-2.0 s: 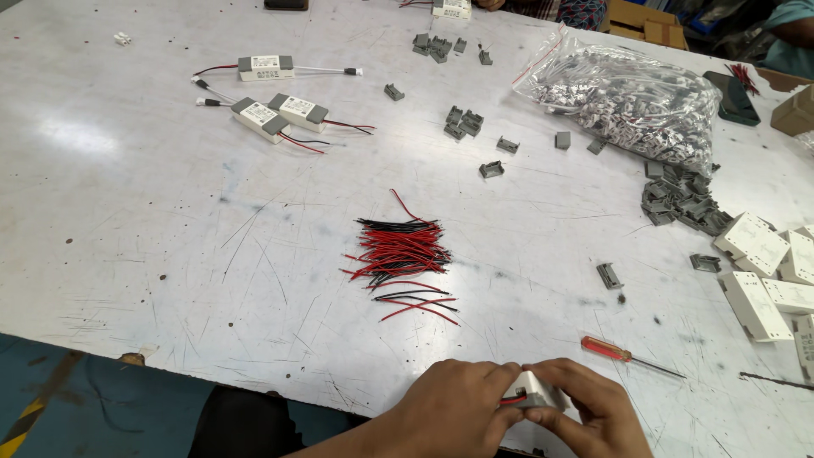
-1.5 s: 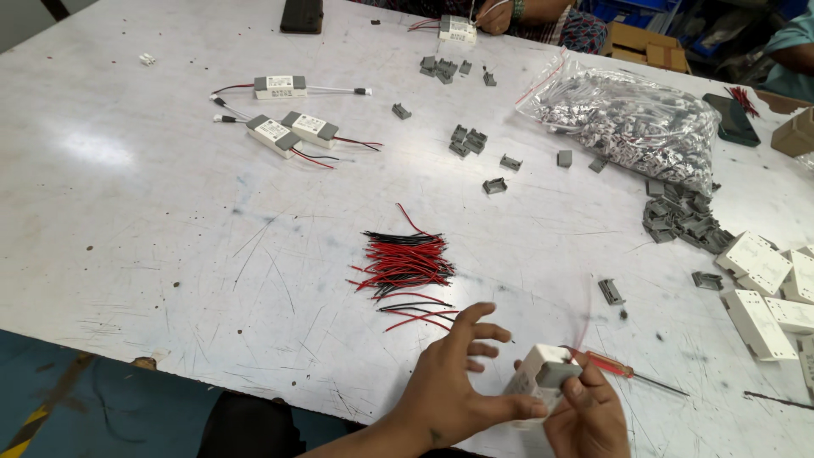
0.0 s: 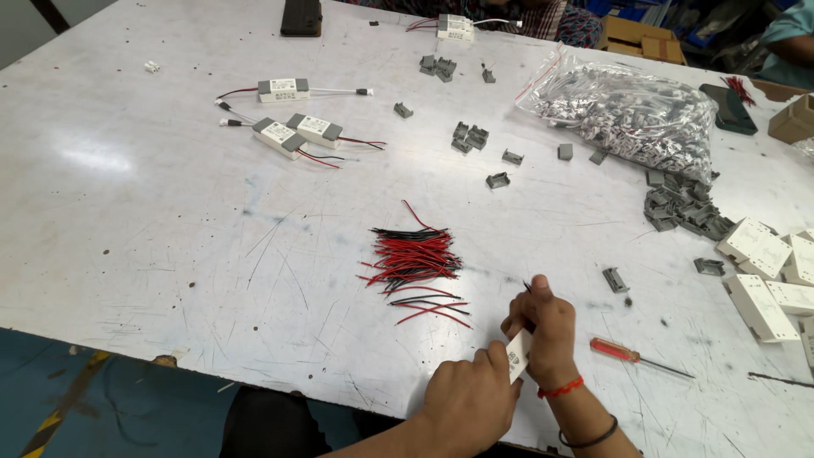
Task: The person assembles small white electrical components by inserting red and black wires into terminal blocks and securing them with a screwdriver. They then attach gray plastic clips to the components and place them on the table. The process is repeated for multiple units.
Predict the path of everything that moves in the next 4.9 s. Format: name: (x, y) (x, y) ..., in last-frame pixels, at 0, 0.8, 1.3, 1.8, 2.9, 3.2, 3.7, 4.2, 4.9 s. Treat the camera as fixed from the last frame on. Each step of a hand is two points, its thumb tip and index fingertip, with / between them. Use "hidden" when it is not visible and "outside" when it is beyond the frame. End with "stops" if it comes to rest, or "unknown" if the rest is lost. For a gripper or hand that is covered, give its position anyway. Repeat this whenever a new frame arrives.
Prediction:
white module with gray cap and wires: (516, 354) (467, 168) (465, 129) stops
white driver module: (761, 307) (761, 307) (684, 339) (612, 370) (551, 379) (540, 394) (560, 386) (550, 382) (561, 391)
white driver module: (792, 298) (792, 298) (792, 298) (792, 298) (581, 335) (525, 360) (556, 354) (546, 349) (555, 352)
white driver module: (809, 341) (809, 341) (809, 341) (809, 341) (809, 341) (809, 341) outside (642, 309) (507, 311)
short red wire: (431, 309) (431, 309) (431, 309) (431, 309) (431, 309) (431, 309) (431, 309) (431, 309) (452, 308)
left hand: (521, 391)/(494, 364) (472, 370)/(478, 333) (458, 373)/(467, 353) (519, 409)/(536, 362) (515, 412)/(516, 329) (515, 420)/(511, 324) (527, 417)/(519, 332) (510, 418)/(506, 307) (447, 319)/(438, 311)
right hand: (548, 276)/(529, 320) (486, 177)/(480, 176) (705, 244)/(743, 242) (646, 363)/(614, 359) (586, 304)/(554, 310) (521, 316)/(522, 319) (813, 346)/outside (683, 294)/(658, 302) (519, 395)/(498, 308)

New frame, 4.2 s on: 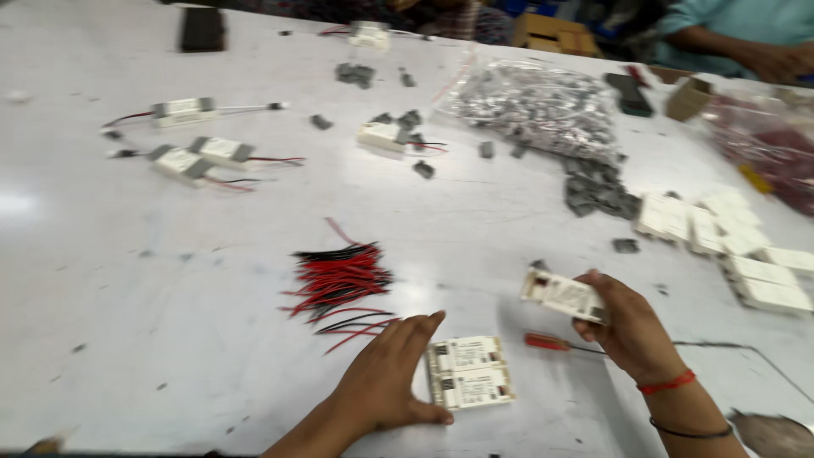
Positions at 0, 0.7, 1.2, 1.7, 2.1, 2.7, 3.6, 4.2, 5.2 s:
white driver module: (472, 388) (487, 396) stops
white driver module: (565, 296) (436, 317) (468, 330) stops
red-handled screwdriver: (566, 345) (566, 345) (566, 345) (568, 335) (534, 372) (501, 374) (493, 374) (538, 363) (508, 387)
short red wire: (356, 333) (385, 321) (412, 315) (452, 393) (448, 393) (443, 393) (432, 372) (423, 354) (423, 354)
short black wire: (355, 326) (355, 326) (355, 326) (355, 326) (355, 326) (355, 326) (355, 326) (394, 324) (455, 400)
left hand: (447, 425)/(437, 312) (380, 333)/(370, 325) (407, 330)/(406, 326) (450, 402)/(445, 400) (447, 403)/(441, 401) (448, 401)/(439, 405) (457, 406)/(450, 401) (394, 328)/(391, 324) (455, 409)/(448, 404)
right hand: (599, 277)/(580, 286) (456, 400)/(430, 313) (542, 349)/(546, 311) (550, 339)/(555, 328) (566, 372)/(571, 339) (534, 377)/(537, 348) (514, 376)/(519, 350) (568, 362)/(577, 331) (528, 393)/(565, 352)

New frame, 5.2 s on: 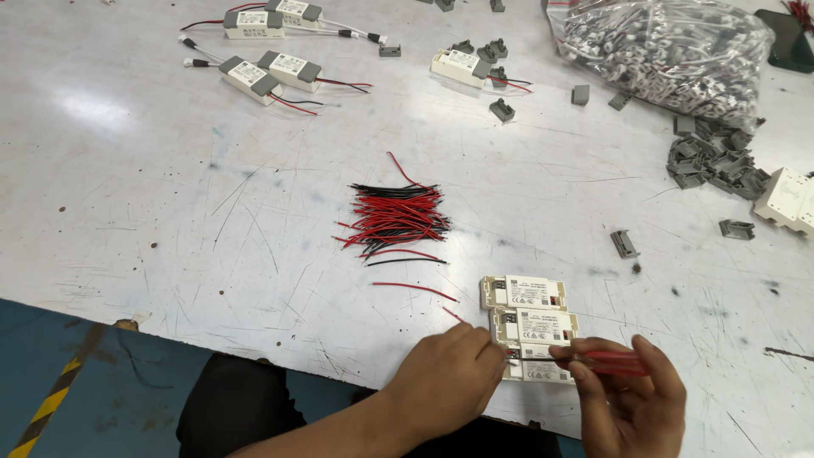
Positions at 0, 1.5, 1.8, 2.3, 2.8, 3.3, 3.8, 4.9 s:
red-handled screwdriver: (575, 360) (555, 353) (557, 357) (566, 358) (603, 353) (565, 319) (561, 314) (587, 313)
short black wire: (506, 360) hidden hidden hidden (475, 350) stops
short red wire: (416, 286) (416, 286) (416, 286) (416, 286) (454, 293) (502, 309) (505, 313) (471, 315)
left hand: (502, 368)/(494, 362) (500, 368)/(503, 353) (495, 367)/(499, 355) (499, 364)/(488, 358) (438, 292)/(438, 288) (490, 315)/(480, 317) (494, 323)/(482, 322) (428, 260)/(425, 259)
right hand: (585, 368)/(641, 334) (560, 363)/(597, 328) (564, 363)/(606, 328) (571, 370)/(611, 333) (611, 355)/(668, 323) (572, 327)/(618, 290) (566, 323)/(610, 288) (596, 320)/(649, 287)

